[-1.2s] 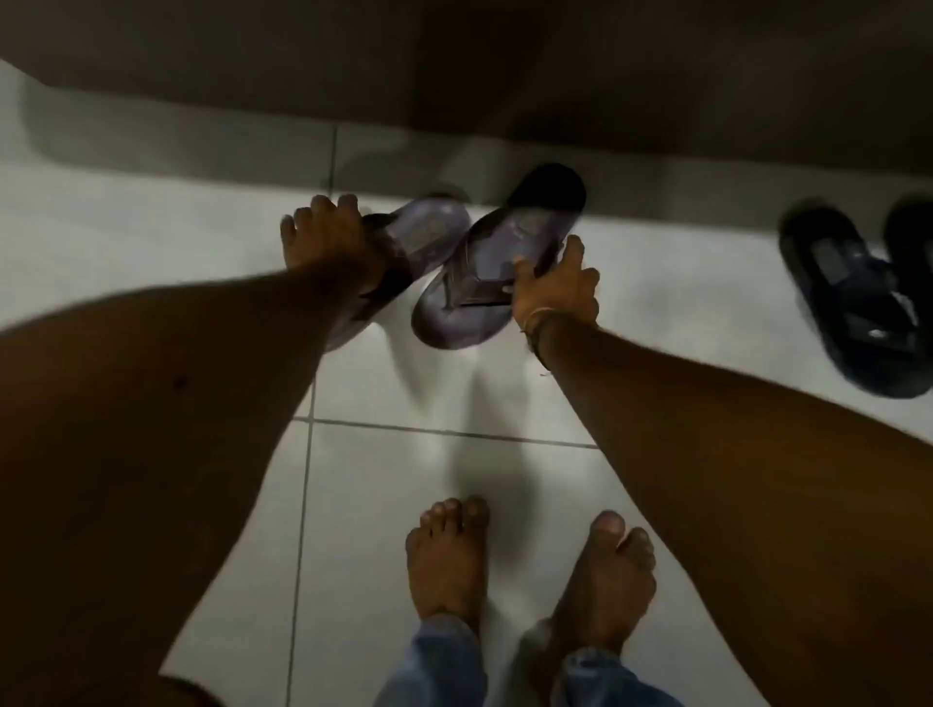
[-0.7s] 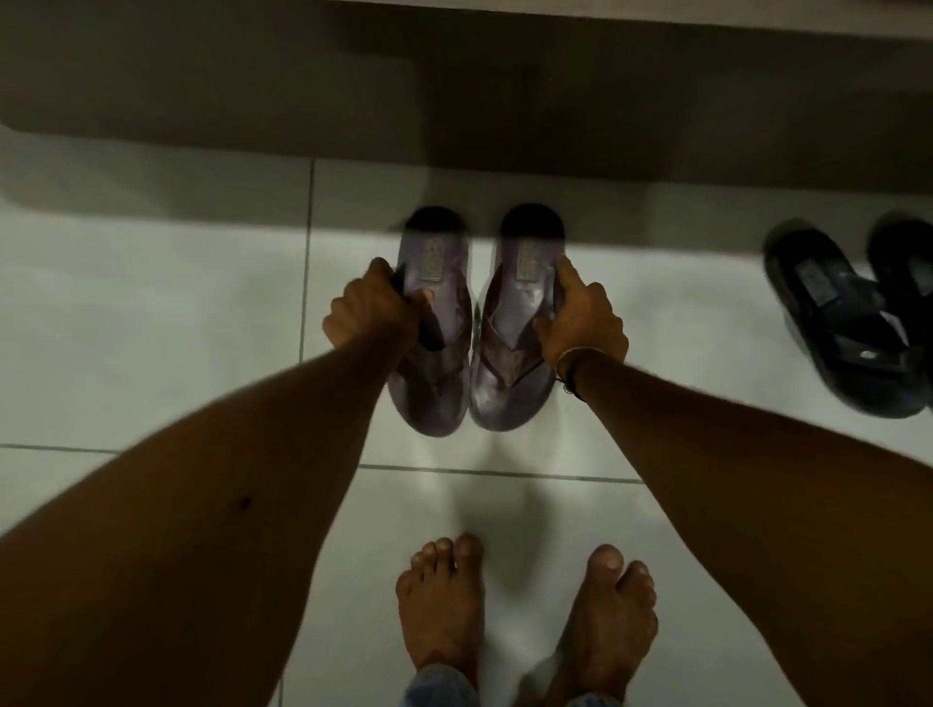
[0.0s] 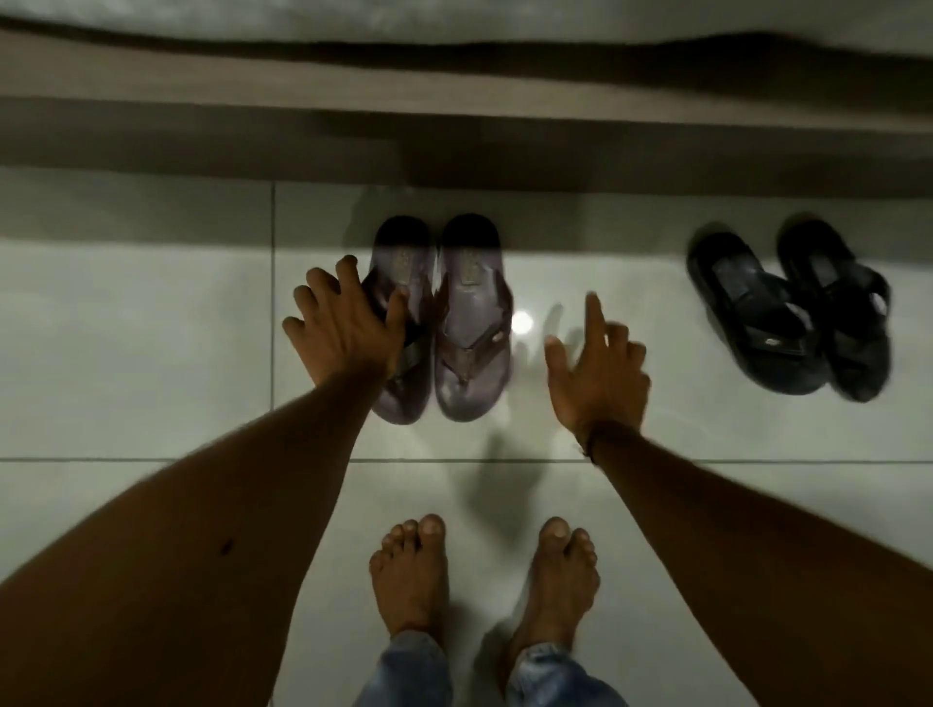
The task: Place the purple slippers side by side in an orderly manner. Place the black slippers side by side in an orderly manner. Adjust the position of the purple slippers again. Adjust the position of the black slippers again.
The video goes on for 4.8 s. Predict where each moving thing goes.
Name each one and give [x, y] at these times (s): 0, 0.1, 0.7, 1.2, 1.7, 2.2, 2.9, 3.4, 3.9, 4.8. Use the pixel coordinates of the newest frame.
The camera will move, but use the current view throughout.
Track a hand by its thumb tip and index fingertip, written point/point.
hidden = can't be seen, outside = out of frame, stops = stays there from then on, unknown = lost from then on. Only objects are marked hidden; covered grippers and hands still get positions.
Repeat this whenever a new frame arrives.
purple slipper: [401, 318] [401, 318] [401, 318] [401, 318] [401, 318] [401, 318] [391, 334] [392, 347] [392, 338] [392, 338]
purple slipper: [472, 318] [472, 318] [472, 318] [472, 318] [472, 318] [472, 318] [462, 331] [462, 348] stops
black slipper: [755, 312] [755, 312] [754, 313] [736, 308] [762, 314] [747, 313] [747, 313] [747, 313] [747, 313] [766, 313]
black slipper: [837, 308] [837, 308] [868, 310] [827, 320] [825, 314] stops
left hand: [401, 292]/[347, 274] [462, 316]/[408, 284] [832, 367]/[757, 261] [751, 372]/[789, 255] [778, 396]/[802, 270] [425, 346]/[380, 300] [395, 410]/[380, 297] [402, 424]/[380, 312] [402, 434]/[379, 294] [765, 387]/[789, 279]
right hand: [551, 339]/[595, 297] [635, 391]/[678, 355] [886, 362]/[902, 292] [827, 387]/[837, 300] [838, 372]/[884, 288] [556, 354]/[563, 329] [449, 359]/[489, 309] [449, 376]/[488, 326] [470, 370]/[540, 322] [835, 386]/[848, 284]

